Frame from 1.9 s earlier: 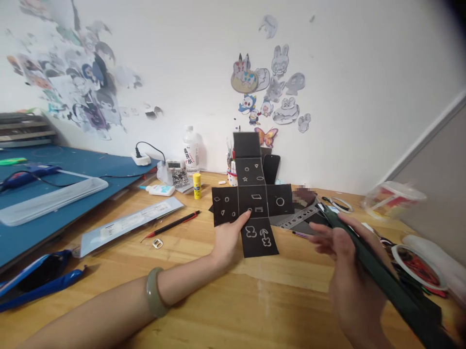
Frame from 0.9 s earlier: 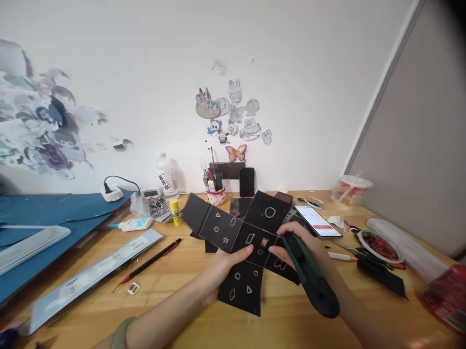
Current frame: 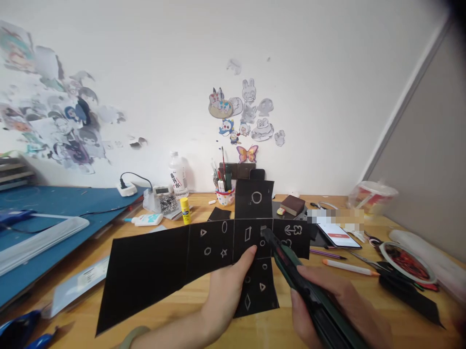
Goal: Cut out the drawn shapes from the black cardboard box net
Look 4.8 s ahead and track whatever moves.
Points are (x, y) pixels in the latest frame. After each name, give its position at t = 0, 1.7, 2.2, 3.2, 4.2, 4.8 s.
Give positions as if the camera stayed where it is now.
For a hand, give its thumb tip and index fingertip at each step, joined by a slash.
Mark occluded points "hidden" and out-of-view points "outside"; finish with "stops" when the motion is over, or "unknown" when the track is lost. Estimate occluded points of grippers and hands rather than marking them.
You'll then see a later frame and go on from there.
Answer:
dark green utility knife: (309, 293) hidden (297, 301) (321, 284) (303, 301) (302, 298)
left hand: (253, 248)/(253, 253) (249, 254)/(251, 252) (248, 260)/(252, 258) (249, 237)/(244, 231) (246, 253)/(247, 248) (248, 248)/(251, 249)

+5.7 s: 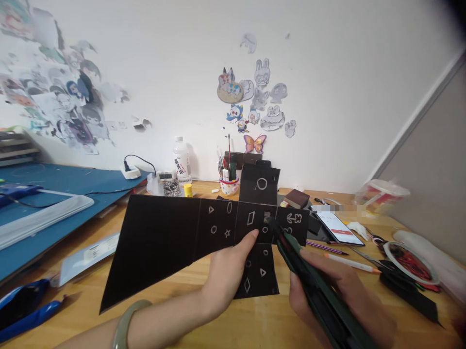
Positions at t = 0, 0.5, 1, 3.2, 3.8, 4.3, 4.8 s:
black cardboard box net with drawn shapes: (257, 222) (252, 219) (252, 211) (257, 214) (257, 213) (256, 210) (259, 214)
dark green utility knife: (315, 286) (358, 265) (309, 259) (279, 262) stops
left hand: (254, 236)/(254, 239) (254, 225)/(255, 227) (256, 222)/(254, 224) unknown
right hand: (297, 268)/(304, 255) (336, 253)/(343, 235) (314, 249)/(300, 238) (272, 219)/(265, 219) (274, 216)/(269, 217) (276, 215)/(269, 207) (280, 214)/(273, 209)

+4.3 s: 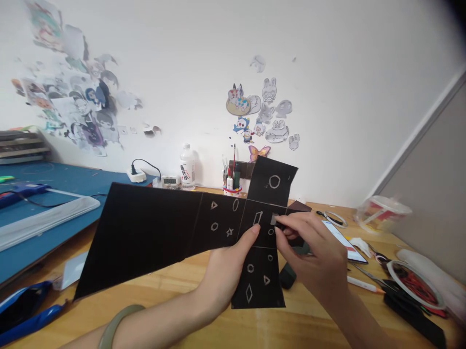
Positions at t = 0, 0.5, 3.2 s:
black cardboard box net with drawn shapes: (262, 223) (265, 227) (257, 207)
dark green utility knife: (288, 274) (288, 274) (379, 234)
left hand: (257, 225)/(257, 227) (261, 225)/(259, 225) (250, 219)/(249, 214)
right hand: (282, 229)/(276, 221) (286, 228)/(279, 223) (335, 223)/(332, 216)

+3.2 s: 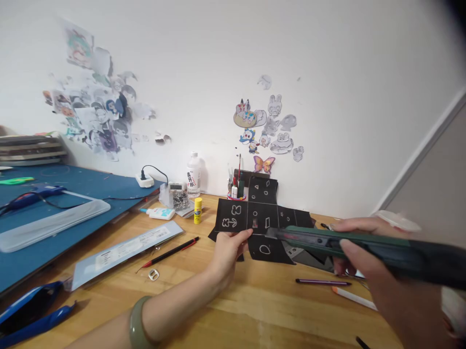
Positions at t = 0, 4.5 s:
black cardboard box net with drawn shapes: (262, 218) (267, 197)
dark green utility knife: (379, 252) (317, 248)
left hand: (255, 229)/(254, 225) (257, 198)/(254, 196)
right hand: (338, 238)/(336, 231) (324, 315)/(328, 296)

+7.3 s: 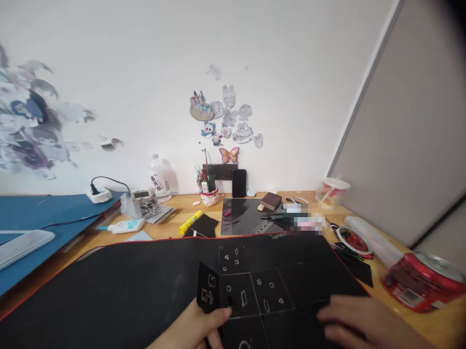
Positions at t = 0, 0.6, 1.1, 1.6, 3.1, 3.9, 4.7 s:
black cardboard box net with drawn shapes: (239, 295) (232, 278) (233, 282) (229, 281) (245, 279) stops
dark green utility knife: (280, 219) (275, 216) (288, 208) (301, 276) (273, 263) (270, 265) (221, 279)
black desk mat with red edge: (193, 289) (193, 289) (193, 289) (193, 289) (193, 289) (206, 298) (228, 292)
black cardboard scraps: (203, 227) (203, 227) (203, 227) (203, 227) hidden (230, 216) (230, 216)
left hand: (231, 302)/(228, 305) (215, 337)/(231, 311) (236, 339)/(225, 277) (189, 313)/(216, 294) unknown
right hand: (327, 327)/(318, 325) (274, 217)/(275, 210) (283, 203)/(289, 187) (284, 248)/(278, 242) (250, 254)/(257, 241) (248, 256)/(254, 243) (214, 287)/(210, 287)

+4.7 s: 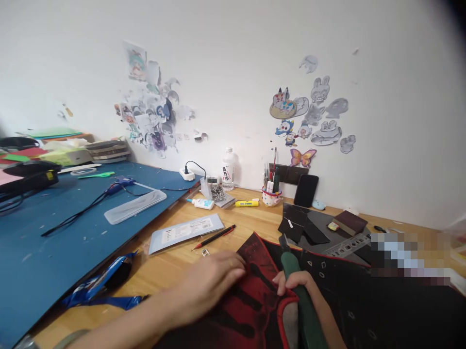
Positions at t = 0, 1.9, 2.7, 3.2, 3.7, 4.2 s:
black cardboard box net with drawn shapes: (348, 299) (319, 305) (315, 288) (312, 288) (317, 292) (317, 292)
dark green utility knife: (299, 291) (441, 347) (409, 305) (403, 324) (375, 321) (349, 318)
black desk mat with red edge: (291, 305) (262, 314) stops
left hand: (243, 273)/(249, 280) (265, 307)/(281, 292) (312, 310)/(303, 278) (304, 301)/(309, 300) (299, 300)/(310, 298) (299, 302)/(309, 298)
right hand: (289, 295)/(284, 293) (389, 302)/(362, 282) (345, 281)/(342, 284) (323, 287)/(319, 288) (323, 290)/(320, 294) (323, 301)/(319, 296)

